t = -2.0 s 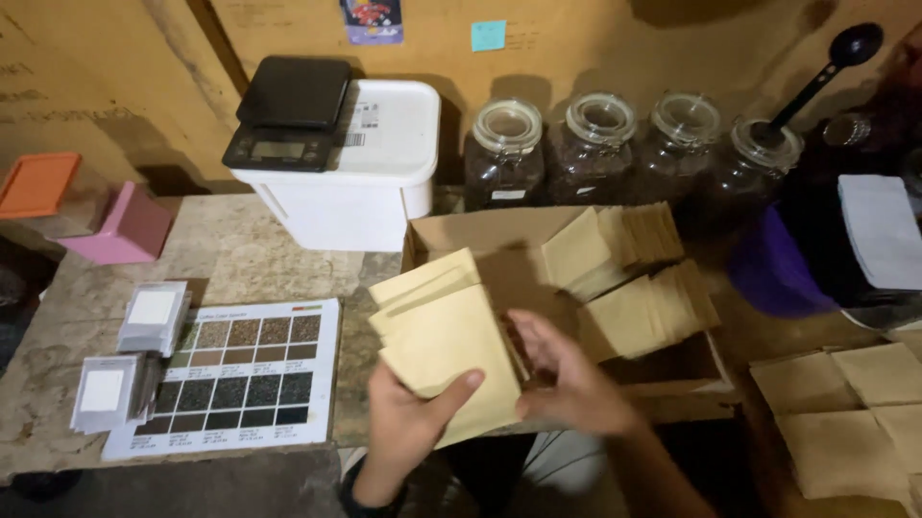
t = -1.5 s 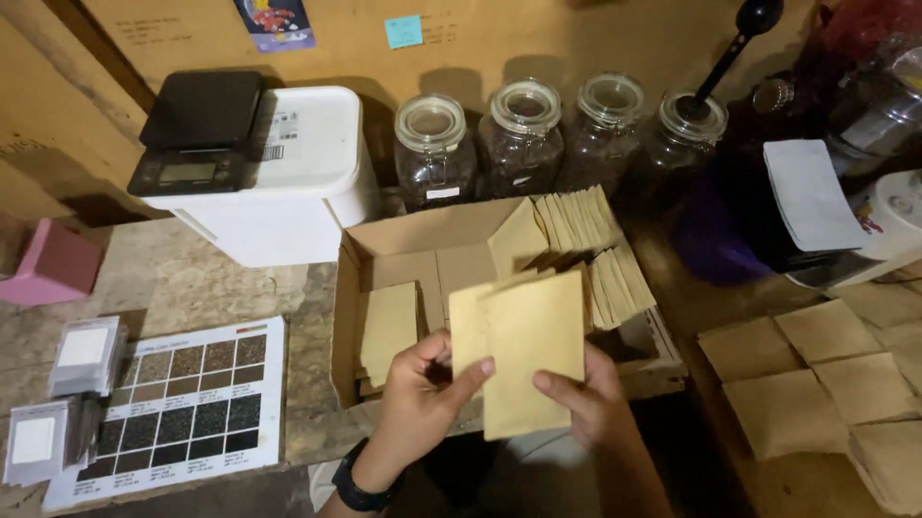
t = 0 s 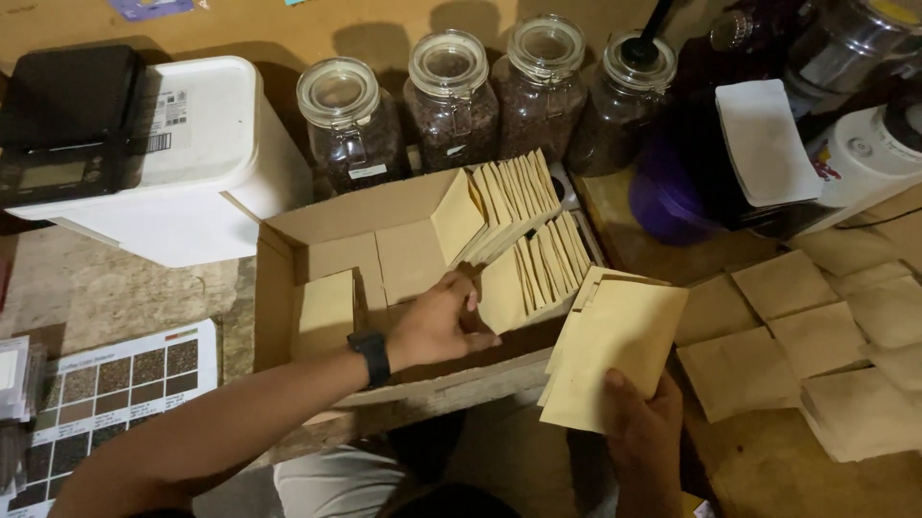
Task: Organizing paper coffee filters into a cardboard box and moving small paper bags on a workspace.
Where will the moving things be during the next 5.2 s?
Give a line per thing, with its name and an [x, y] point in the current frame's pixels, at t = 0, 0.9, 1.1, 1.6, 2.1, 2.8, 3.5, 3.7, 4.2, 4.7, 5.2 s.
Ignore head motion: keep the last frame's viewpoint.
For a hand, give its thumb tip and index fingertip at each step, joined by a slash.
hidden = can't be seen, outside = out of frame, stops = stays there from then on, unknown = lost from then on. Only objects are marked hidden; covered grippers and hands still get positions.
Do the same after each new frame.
stack of brown paper bags: [614, 350] [604, 353] [597, 353] [568, 356] [607, 357] [615, 361] [605, 363] [603, 365] [564, 374] [601, 372] [605, 375]
small brown paper bag: hidden hidden hidden [494, 313] [451, 273] [497, 301] [496, 300] [495, 305] [495, 305] [495, 305] hidden
small brown paper bag: hidden hidden hidden hidden hidden hidden hidden hidden [513, 340] [448, 283] [480, 297]
left hand: [496, 346]/[470, 313] [497, 351]/[480, 294] [491, 329]/[480, 302] [461, 330]/[463, 356] [439, 313]/[432, 316] [473, 351]/[482, 266] [493, 350]/[477, 256] [491, 353]/[469, 249] [489, 366]/[484, 383] [454, 310]/[414, 342] [478, 348]/[480, 353]
right hand: [612, 374]/[613, 358] [604, 375]/[603, 357] [600, 372]/[593, 355] [573, 370]/[566, 352] [612, 369]/[600, 364] [619, 375]/[614, 354] [609, 379]/[606, 361] [611, 381]/[600, 361] [570, 395]/[561, 368] [603, 389]/[591, 373] [610, 391]/[603, 374]

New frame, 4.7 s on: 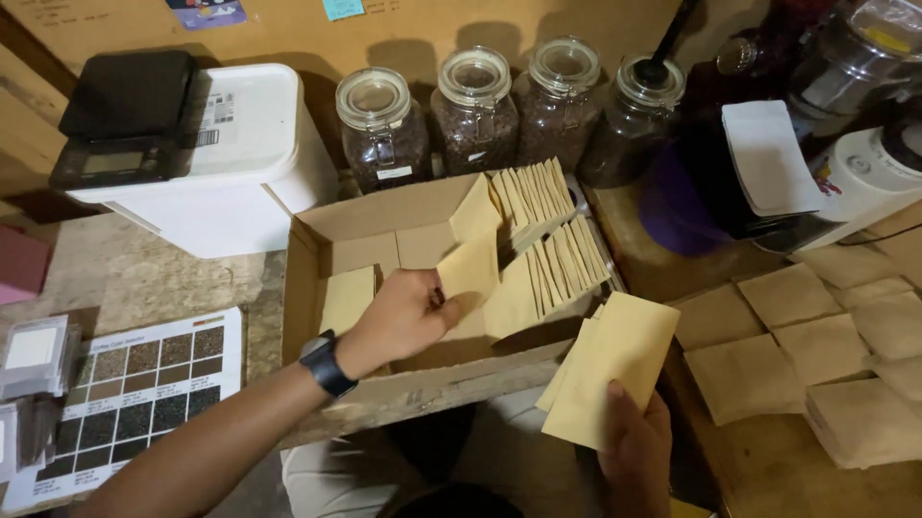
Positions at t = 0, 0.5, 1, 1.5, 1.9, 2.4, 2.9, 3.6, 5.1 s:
stack of brown paper bags: [611, 368] [615, 372] [614, 373] [616, 373] [606, 372] [572, 368] [596, 370] [605, 376] [583, 357]
small brown paper bag: [470, 273] [500, 291] [512, 295] [513, 287] [505, 288] stops
small brown paper bag: hidden hidden hidden hidden hidden [514, 352] [436, 226] [478, 221] [473, 222]
left hand: [474, 299]/[436, 328] [494, 339]/[496, 345] [500, 346]/[492, 262] [510, 340]/[495, 267] [504, 341]/[490, 255] [504, 365]/[498, 380] [429, 239]/[429, 254] [482, 265]/[465, 224] [483, 354]/[465, 367]
right hand: [613, 383]/[601, 370] [620, 386]/[612, 371] [618, 387]/[612, 372] [621, 386]/[614, 372] [614, 384]/[602, 369] [575, 381]/[570, 353] [602, 384]/[597, 360] [610, 390]/[604, 367] [547, 385]/[552, 366]

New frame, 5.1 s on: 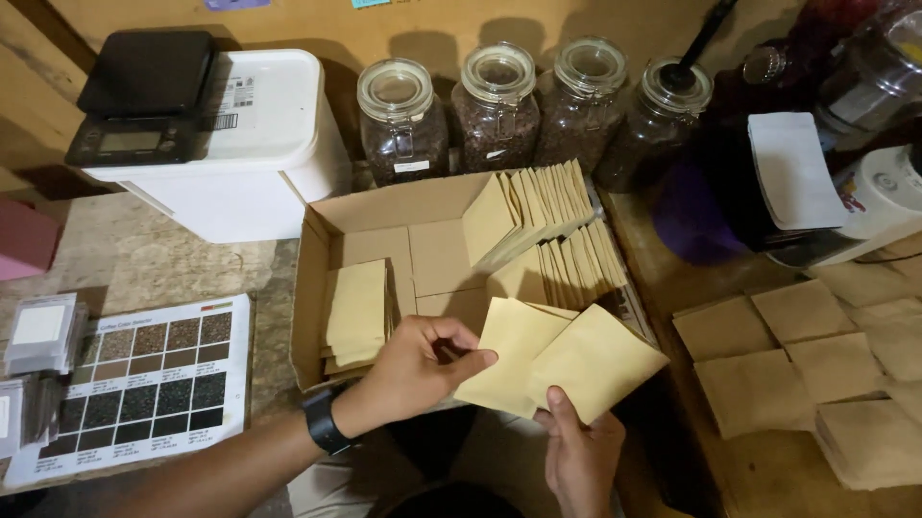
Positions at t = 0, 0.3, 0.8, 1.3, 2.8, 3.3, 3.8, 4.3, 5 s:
stack of brown paper bags: [594, 363] [570, 384] [632, 369] [632, 374] [620, 372] [598, 380] [629, 376] [636, 383] [620, 379]
small brown paper bag: [507, 355] [507, 373] [466, 284] [509, 293] stops
small brown paper bag: hidden hidden hidden hidden hidden [524, 375] [439, 228] [483, 217] [488, 215]
left hand: [496, 356]/[477, 368] [498, 380]/[484, 385] [461, 286]/[456, 285] [506, 341]/[492, 303] [504, 340]/[495, 264] [510, 395]/[486, 395] [435, 258]/[429, 271] [489, 263]/[467, 255] [493, 258]/[457, 231]
right hand: [556, 389]/[561, 370] [549, 411]/[542, 380] [625, 399]/[630, 364] [623, 404]/[629, 373] [612, 401]/[611, 372] [567, 410]/[566, 377] [603, 404]/[605, 387] [611, 408]/[611, 389] [603, 412]/[597, 386]

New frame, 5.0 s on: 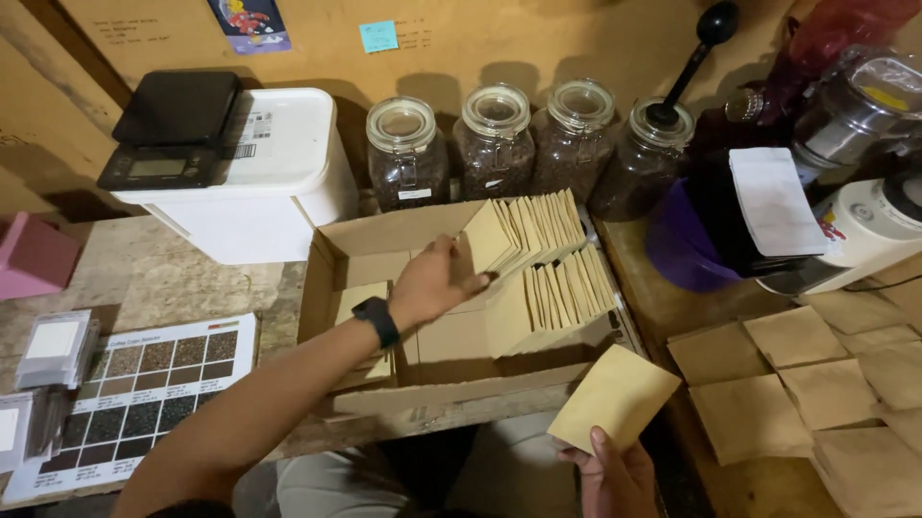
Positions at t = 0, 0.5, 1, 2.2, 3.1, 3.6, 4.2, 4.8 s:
stack of brown paper bags: [615, 400] [502, 372] [492, 301] [511, 314] hidden hidden hidden hidden
stack of brown paper bags: [360, 302] [360, 302] [360, 302] [360, 302] [341, 338] [328, 331] [365, 275] [341, 298]
left hand: [490, 279]/[457, 254] [488, 391]/[475, 405] [487, 321]/[484, 325] [490, 375]/[484, 310] [310, 344]/[305, 321] [312, 342]/[304, 322] [301, 342]/[303, 320] [297, 342]/[302, 321]
right hand: [598, 432]/[593, 407] [532, 422]/[532, 403] [608, 342]/[622, 322] [615, 345]/[643, 329] [355, 320]/[407, 320] [328, 332]/[360, 318] [371, 291]/[397, 258] [360, 315]/[372, 275]

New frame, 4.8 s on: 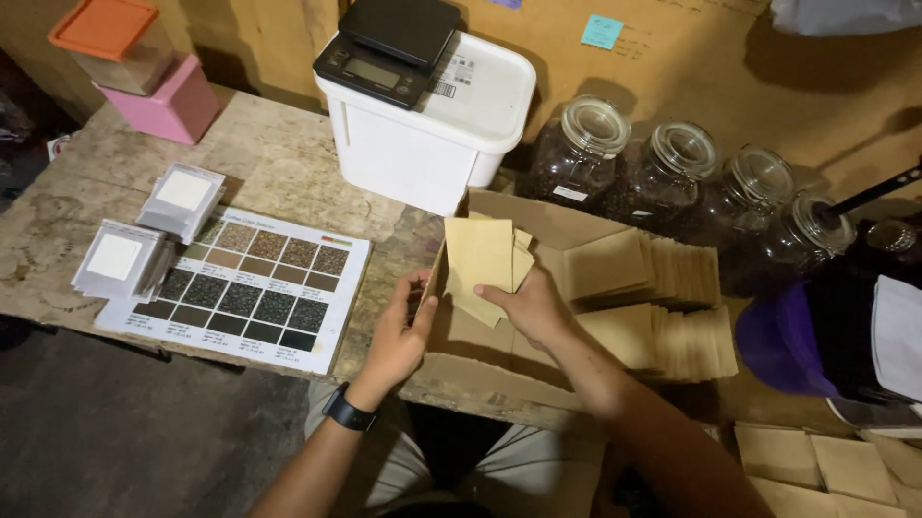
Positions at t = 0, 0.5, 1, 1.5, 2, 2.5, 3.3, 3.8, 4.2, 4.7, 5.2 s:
stack of brown paper bags: [484, 268] [521, 252] [538, 277] [613, 330] [765, 430] [766, 453] [756, 461] [752, 468] [772, 459] [669, 463] [662, 467]
small brown paper bag: hidden hidden hidden [567, 278] [602, 234] [615, 264] stops
left hand: [434, 293]/[435, 273] [439, 276]/[431, 258] [487, 278]/[478, 266] [548, 278]/[553, 275] [583, 249]/[567, 255] [600, 308]/[587, 251] [559, 382]/[576, 330] [599, 394]/[611, 327] [593, 392]/[616, 317] [675, 390]/[630, 397] [622, 409]/[620, 416]
right hand: [479, 288]/[496, 253] [519, 269]/[523, 240] [543, 288]/[541, 275] [608, 340]/[615, 313] [753, 441]/[745, 423] [753, 461]/[730, 464] [716, 480]/[726, 468] [738, 479]/[730, 476] [775, 469]/[729, 441] [660, 466]/[644, 445] [654, 469]/[634, 457]

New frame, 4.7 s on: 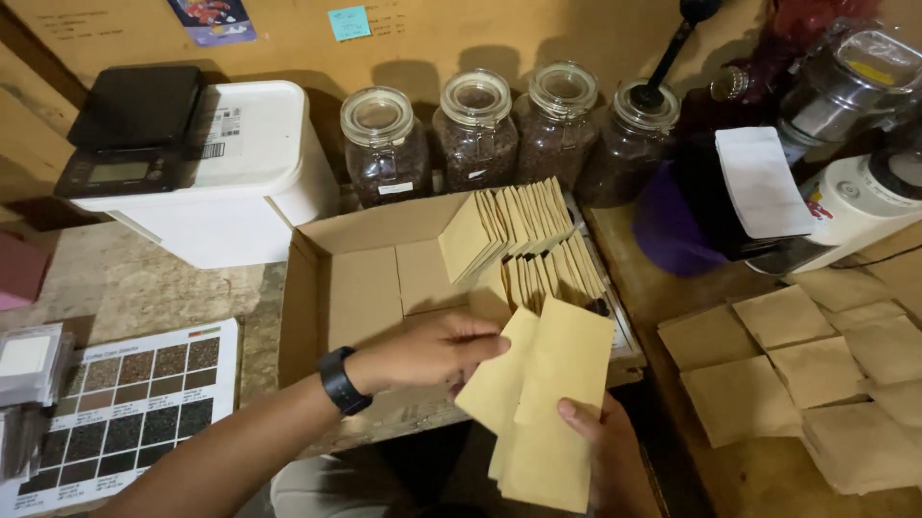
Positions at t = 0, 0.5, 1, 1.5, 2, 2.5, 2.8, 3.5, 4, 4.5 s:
stack of brown paper bags: [556, 403] [550, 410] [594, 409] [602, 412] [598, 408] [579, 393] [562, 385] [555, 393] [593, 397] [604, 404]
small brown paper bag: [497, 374] [467, 383] [469, 283] [492, 303] [493, 304] [477, 297] [477, 297] [477, 297] hidden hidden
small brown paper bag: hidden hidden hidden hidden hidden hidden hidden [498, 347] [434, 291] [466, 289]
left hand: [508, 341]/[464, 368] [465, 382]/[474, 386] [461, 313]/[468, 292] [495, 358]/[482, 269] [491, 361]/[474, 262] [504, 372]/[514, 366] [505, 386]/[521, 400] [482, 383]/[475, 374] [439, 309]/[440, 319] [466, 324]/[454, 326]
right hand: [558, 407]/[551, 389] [552, 413]/[544, 405] [603, 407]/[588, 401] [610, 408]/[593, 400] [610, 400]/[597, 399] [596, 386]/[576, 375] [579, 376]/[565, 369] [559, 387]/[546, 374] [599, 392]/[583, 381] [614, 400]/[598, 381]

